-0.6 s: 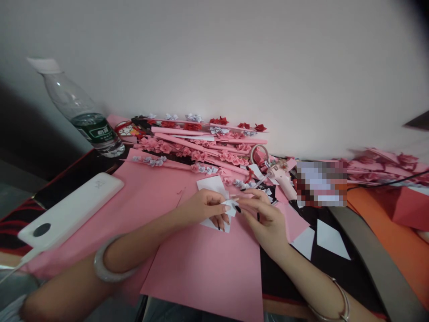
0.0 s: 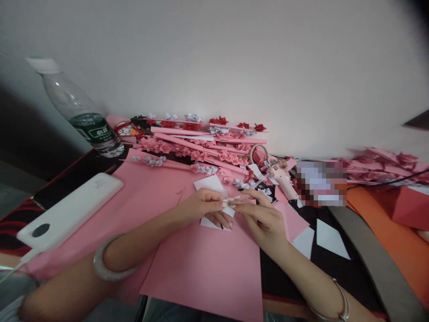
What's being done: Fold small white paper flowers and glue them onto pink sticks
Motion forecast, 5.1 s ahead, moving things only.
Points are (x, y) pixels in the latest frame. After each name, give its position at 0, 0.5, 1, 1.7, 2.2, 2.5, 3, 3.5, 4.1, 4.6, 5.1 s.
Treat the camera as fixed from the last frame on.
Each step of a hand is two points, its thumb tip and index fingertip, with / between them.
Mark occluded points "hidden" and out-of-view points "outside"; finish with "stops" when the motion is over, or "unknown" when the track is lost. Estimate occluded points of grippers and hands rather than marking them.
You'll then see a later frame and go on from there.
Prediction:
small folded white paper: (228, 207) (227, 206) (227, 204) (226, 205) (232, 204) (233, 210) (229, 218) (228, 217) (230, 214) (228, 203) (228, 207)
left hand: (230, 204)/(231, 213) (229, 201)/(229, 210) (229, 199)/(230, 208) (231, 203)/(230, 210) (233, 206)/(232, 212) (234, 212)/(236, 219) (230, 226)/(219, 228) (229, 219)/(221, 225) (232, 205)/(239, 219) (228, 201)/(229, 191) (231, 210)/(232, 202)
right hand: (246, 210)/(233, 209) (245, 211)/(230, 210) (244, 212)/(230, 210) (243, 214)/(231, 213) (242, 207)/(245, 215) (237, 210)/(240, 224) (232, 220)/(243, 231) (232, 217)/(244, 230) (240, 212)/(236, 219) (240, 211)/(232, 205) (239, 212)/(236, 214)

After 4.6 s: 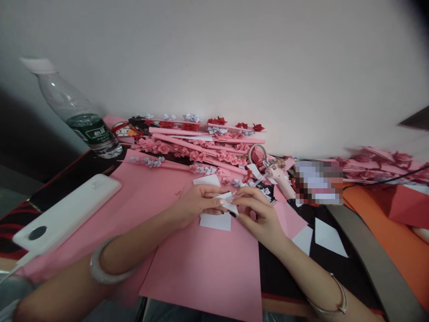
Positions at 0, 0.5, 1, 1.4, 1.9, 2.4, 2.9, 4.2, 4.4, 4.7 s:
small folded white paper: (227, 203) (227, 207) (226, 205) (226, 205) (228, 207) (229, 210) (228, 212) stops
left hand: (227, 201)/(228, 192) (230, 210)/(231, 202) (231, 212)/(232, 211) (230, 210)/(230, 208) (234, 213)/(234, 212) (235, 215)/(237, 215) (233, 220)/(235, 222) stops
right hand: (239, 211)/(231, 205) (238, 212)/(235, 214) (236, 216)/(236, 223) (239, 218)/(233, 224) (242, 207)/(243, 212) (241, 206)/(242, 212) (237, 207)/(240, 211) (237, 206)/(242, 222) stops

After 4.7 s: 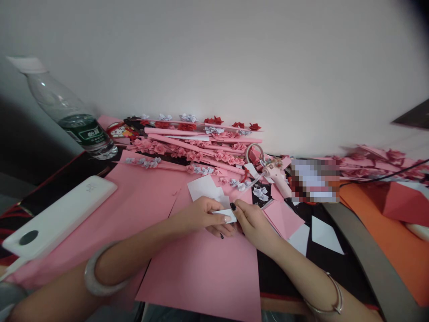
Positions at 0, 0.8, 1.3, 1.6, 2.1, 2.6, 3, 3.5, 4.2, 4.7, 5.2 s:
small folded white paper: (227, 215) (224, 213) (222, 215) (221, 220) (224, 217) (230, 197) (230, 202) (226, 207) (224, 204) (228, 212) (226, 212)
left hand: (233, 220)/(233, 224) (231, 217)/(233, 222) (232, 226)/(233, 226) (232, 231)/(230, 233) (229, 227)/(230, 228) (225, 202)/(229, 203) (227, 207)/(229, 214) (228, 205)/(228, 212) (227, 203)/(228, 209) (231, 218)/(232, 211) (231, 223)/(230, 210)
right hand: (233, 206)/(239, 221) (231, 208)/(237, 225) (231, 214)/(236, 228) (230, 219)/(235, 233) (230, 214)/(235, 222) (238, 203)/(234, 210) (241, 203)/(235, 196) (241, 209)/(226, 204) (241, 211)/(224, 204) (239, 208)/(240, 215) (234, 211)/(241, 223)

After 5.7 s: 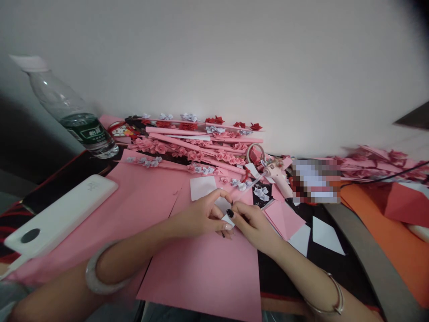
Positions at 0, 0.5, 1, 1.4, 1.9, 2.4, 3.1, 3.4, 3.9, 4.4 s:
left hand: (232, 227)/(233, 207) (230, 212)/(231, 191) (225, 202)/(229, 192) (225, 208)/(231, 192) (226, 209)/(233, 195) (227, 206)/(229, 199) (232, 205)/(235, 204) (227, 198)/(232, 201) (227, 200)/(231, 198) (229, 207)/(232, 203)
right hand: (231, 213)/(240, 226) (237, 204)/(242, 220) (236, 207)/(230, 197) (236, 206)/(226, 200) (237, 213)/(230, 202) (238, 206)/(230, 201) (238, 206)/(232, 206) (239, 210)/(228, 200) (239, 211)/(226, 201) (241, 204)/(240, 206)

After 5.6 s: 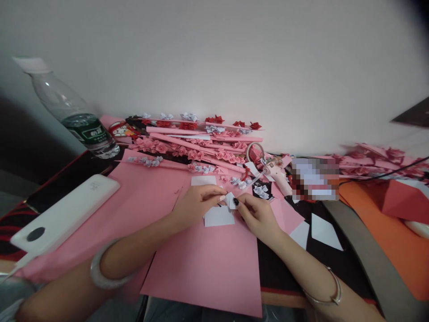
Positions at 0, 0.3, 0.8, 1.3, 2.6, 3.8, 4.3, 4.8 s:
small folded white paper: (231, 201) (229, 203) (228, 205) (226, 205) (231, 210) stops
left hand: (223, 198)/(228, 195) (226, 202)/(233, 199) (222, 206)/(233, 194) (218, 202)/(230, 193) (233, 208)/(228, 224) (234, 216)/(231, 219) (233, 209)/(230, 221) (233, 210)/(232, 225)
right hand: (239, 204)/(236, 211) (239, 206)/(236, 215) (235, 210)/(234, 216) (234, 212)/(232, 218) (235, 205)/(239, 220) (236, 207)/(242, 222) (237, 205)/(242, 220) (236, 206)/(245, 219)

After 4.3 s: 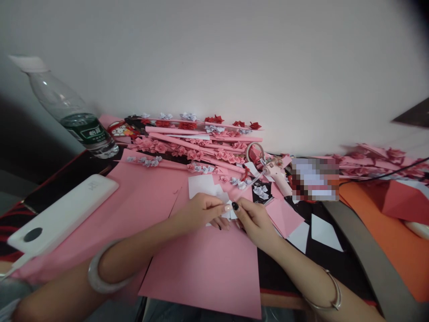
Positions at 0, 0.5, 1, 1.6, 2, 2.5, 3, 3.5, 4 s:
left hand: (232, 210)/(229, 222) (232, 211)/(231, 226) (231, 210)/(233, 227) (233, 213)/(233, 228) (236, 214)/(234, 231) (236, 218)/(232, 232) (236, 219)/(233, 230) (232, 210)/(231, 225) (222, 222)/(217, 222)
right hand: (236, 206)/(241, 221) (235, 207)/(244, 219) (235, 204)/(243, 218) (234, 205)/(240, 217) (236, 205)/(245, 219) (233, 205)/(239, 222) (231, 207)/(238, 225) (237, 200)/(245, 220) (228, 219)/(239, 226)

